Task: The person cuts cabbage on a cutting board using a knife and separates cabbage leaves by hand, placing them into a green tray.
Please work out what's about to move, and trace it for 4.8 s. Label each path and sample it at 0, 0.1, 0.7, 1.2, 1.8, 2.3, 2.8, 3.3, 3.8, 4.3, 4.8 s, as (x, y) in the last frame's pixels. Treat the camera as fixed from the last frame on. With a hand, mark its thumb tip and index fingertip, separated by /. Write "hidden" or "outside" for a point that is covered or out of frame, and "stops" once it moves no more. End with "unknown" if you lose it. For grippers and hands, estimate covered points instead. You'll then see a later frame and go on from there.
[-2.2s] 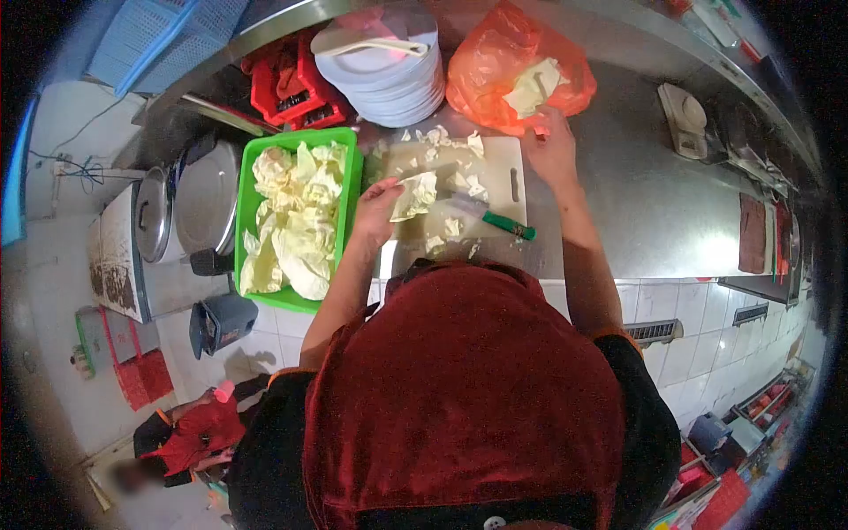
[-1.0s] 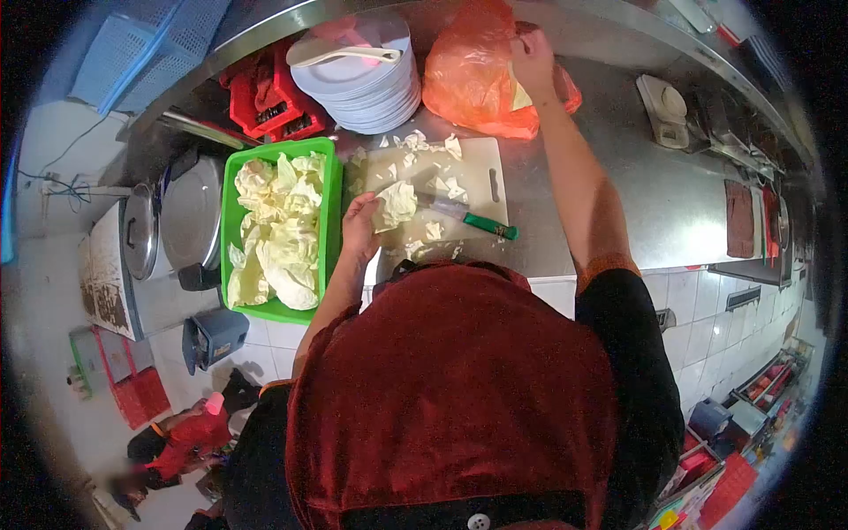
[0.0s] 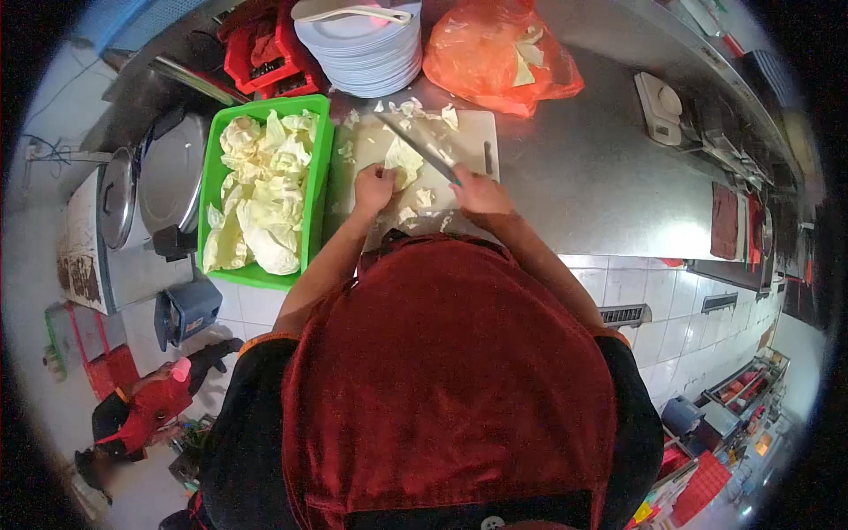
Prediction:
green-handled kitchen knife: (428, 156) (421, 163) (421, 174) (436, 175) (468, 169) (441, 193) stops
pale cabbage leaf section: (403, 162) (403, 161) (404, 162) (392, 173) (402, 132) (450, 126) (451, 143) (459, 147) (507, 136) (475, 154) (577, 68)
left hand: (394, 169)/(388, 172) (394, 169)/(389, 173) (392, 169)/(387, 175) (388, 165)/(388, 173) (400, 139)/(390, 134) (449, 140)/(450, 125) (445, 118)/(455, 135) (442, 140)/(450, 163) (428, 141)/(429, 126) (480, 135)/(480, 136) (384, 124)/(396, 127)
right hand: (456, 186)/(462, 175) (450, 193)/(454, 182) (453, 200)/(454, 190) (467, 205)/(469, 194) (502, 206)/(504, 199) (479, 118)/(478, 127) (468, 131)/(451, 140) (481, 134)/(474, 148) (526, 135)/(519, 132) (492, 161)/(498, 149) (586, 75)/(597, 74)

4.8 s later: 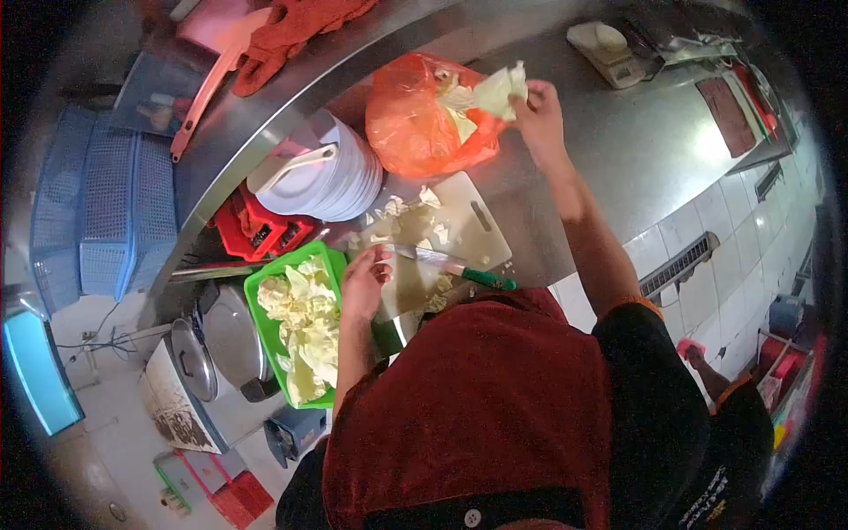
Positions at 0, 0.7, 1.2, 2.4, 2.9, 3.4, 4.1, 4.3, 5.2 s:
green-handled kitchen knife: (453, 268) (453, 268) (453, 268) (464, 233) (459, 242) (487, 237) (477, 250) (482, 243) (458, 246)
pale cabbage leaf section: (500, 91) (436, 82) (451, 105) stops
large pale cabbage leaf: hidden hidden (315, 340) (298, 327) (308, 301) (412, 258) (417, 256) (425, 248) (426, 250)
left hand: (370, 253)/(381, 249) (313, 332)/(318, 327) (333, 331)/(331, 332) (286, 326)/(274, 328) (281, 304)/(281, 297) (397, 270)/(383, 265) (419, 276)/(406, 261) (423, 267)/(409, 250) (417, 253)/(413, 240)
right hand: (507, 99)/(517, 88) (419, 118)/(406, 103) (453, 242)/(457, 233) (498, 265)/(499, 259) (498, 272)/(492, 269) (524, 270)/(514, 271) (509, 276)/(516, 267) (511, 272)/(519, 264) (485, 268)/(491, 257)

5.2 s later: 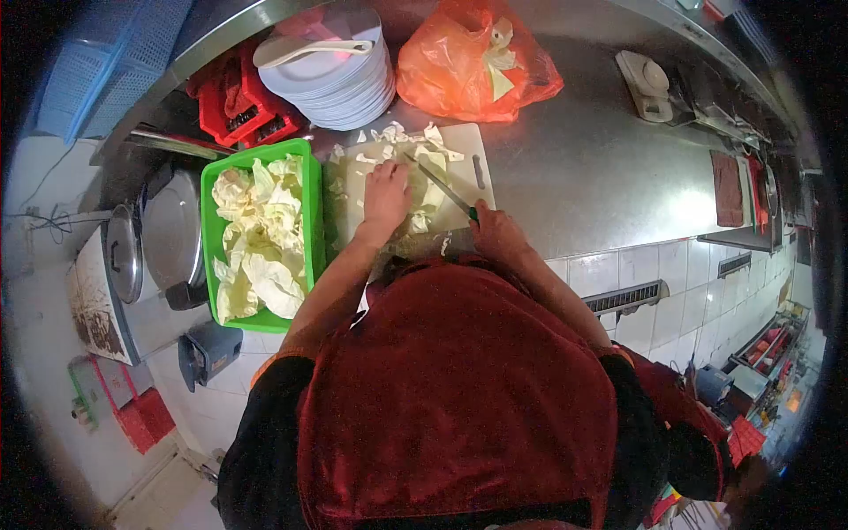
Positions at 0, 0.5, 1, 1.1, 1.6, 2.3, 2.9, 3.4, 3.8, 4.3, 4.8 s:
green-handled kitchen knife: (449, 192) (452, 189) (444, 191) (443, 191) (432, 179) (499, 189) (436, 160) (427, 156) (434, 165) (447, 190) (444, 182)
large pale cabbage leaf: (420, 183) (427, 179) (420, 182) (419, 182) (423, 186) (412, 190) (412, 190) (406, 190) (400, 174) (414, 195) (415, 194)
cut cabbage strip: hidden hidden hidden hidden (436, 155) (433, 145) (482, 74) (507, 59) stops
left hand: (407, 184)/(409, 168) (426, 197)/(427, 185) (420, 200)/(411, 179) (421, 201)/(410, 180) (419, 202)/(410, 180) (419, 156)/(414, 148) (389, 159)/(380, 148) (409, 204)/(399, 181) (405, 198)/(392, 181) (395, 207)/(398, 184) (401, 209)/(403, 184)
right hand: (473, 221)/(482, 213) (484, 215)/(486, 202) (477, 226)/(481, 210) (476, 226)/(479, 211) (455, 205)/(460, 198) (511, 214)/(519, 205) (487, 80)/(486, 71) (459, 182)/(467, 162) (458, 189)/(466, 178) (480, 212)/(486, 201) (474, 201)/(480, 194)

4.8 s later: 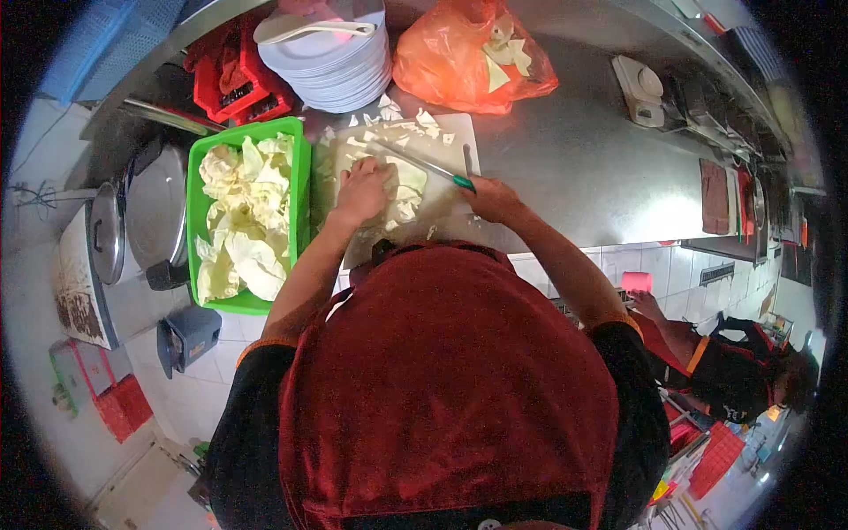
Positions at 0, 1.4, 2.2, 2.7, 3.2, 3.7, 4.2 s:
green-handled kitchen knife: (435, 168) (427, 189) (468, 184) (450, 189) (438, 184) stops
large pale cabbage leaf: (404, 179) (397, 182) (386, 187) (386, 187) (386, 187) (390, 181) (397, 184)
cut cabbage piece: hidden (407, 155) (406, 143) (397, 118) (539, 96) (498, 58) (498, 58)
left hand: (389, 194)/(393, 169) (386, 174)/(377, 166) (385, 148)/(369, 135) (381, 124)/(377, 123) (378, 161)/(377, 155) (393, 190)/(392, 188) (400, 179)/(400, 179)
right hand: (463, 189)/(469, 184) (455, 219)/(465, 211) (489, 223)/(489, 225) (482, 229)/(482, 206) (535, 100)/(539, 88) (533, 82)/(536, 85) (552, 22)/(549, 20)

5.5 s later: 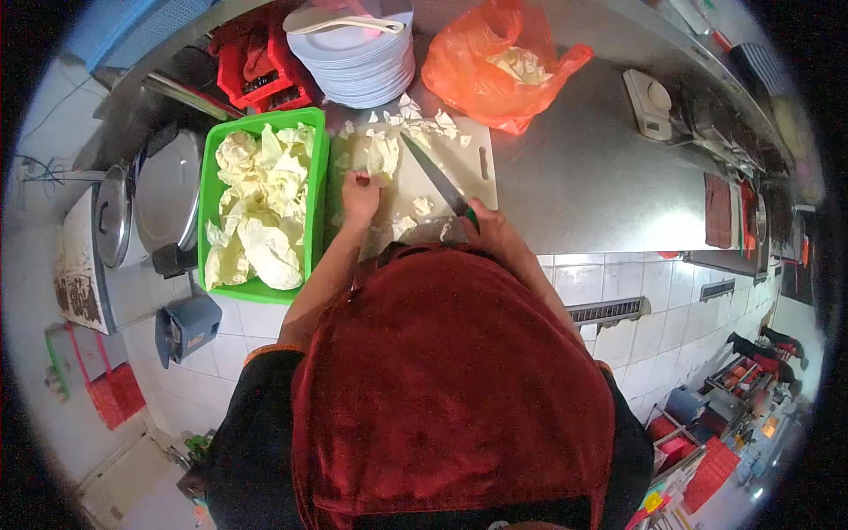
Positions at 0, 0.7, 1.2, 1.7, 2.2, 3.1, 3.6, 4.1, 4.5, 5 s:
green-handled kitchen knife: (443, 183) (404, 199) (398, 193) (406, 198) (402, 206) (393, 182) (400, 175) (415, 180) (432, 203) (432, 187)
large pale cabbage leaf: (382, 156) (376, 153) (378, 156) (377, 154) (378, 155) (385, 161) (386, 157) (385, 151) (359, 142) (373, 154)
left hand: (377, 176)/(368, 176) (369, 172)/(368, 180) (368, 168)/(370, 177) (369, 169)/(375, 182) (366, 171)/(368, 179) (369, 169)/(366, 178) (371, 165)/(368, 177) (370, 162)/(370, 172) (357, 156)/(357, 166) (370, 157)/(376, 148)
right hand: (461, 221)/(467, 207) (436, 230)/(445, 218) (445, 226)/(454, 216) (446, 227)/(456, 220) (450, 231)/(466, 222) (456, 190)/(467, 182) (462, 189)/(472, 180) (467, 205)/(478, 198) (483, 227)/(497, 224) (465, 220)/(472, 227)

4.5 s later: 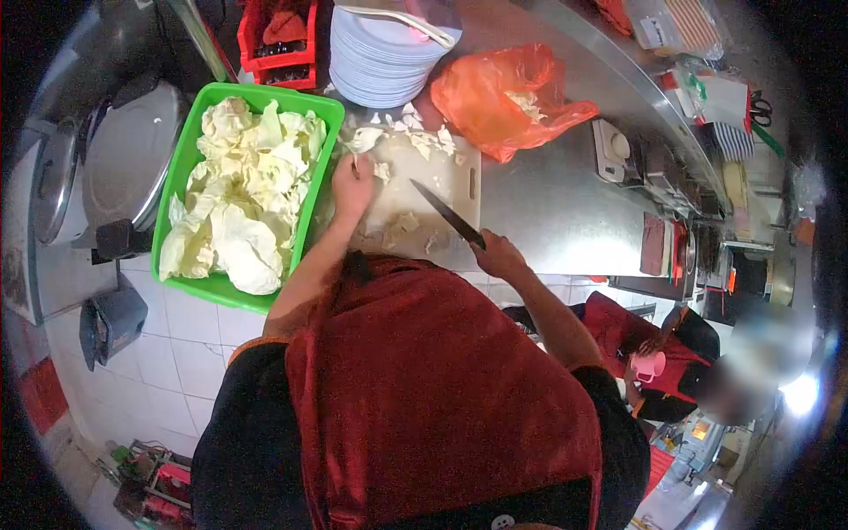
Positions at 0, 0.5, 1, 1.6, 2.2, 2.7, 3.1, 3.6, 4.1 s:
green-handled kitchen knife: (452, 217) (477, 204) (451, 183) (439, 166) (446, 172) (535, 175) stops
large pale cabbage leaf: (363, 142) (376, 157) (392, 165) (391, 168) (392, 161) (407, 182) (465, 173) (442, 187) (452, 197)
left hand: (365, 156)/(359, 166) (381, 159)/(388, 152) (384, 172)/(375, 162) (383, 169)/(376, 160) (384, 162)/(381, 157) (421, 160)/(421, 160) (392, 146)/(392, 159) (427, 162)/(426, 158) (397, 162)/(395, 161)
right hand: (473, 244)/(484, 243) (463, 236)/(464, 243) (448, 220)/(457, 215) (445, 211)/(454, 205) (438, 201)/(449, 197) (430, 173)/(420, 174) (501, 173)/(470, 169) (467, 188)/(448, 183) (470, 195)/(452, 199)

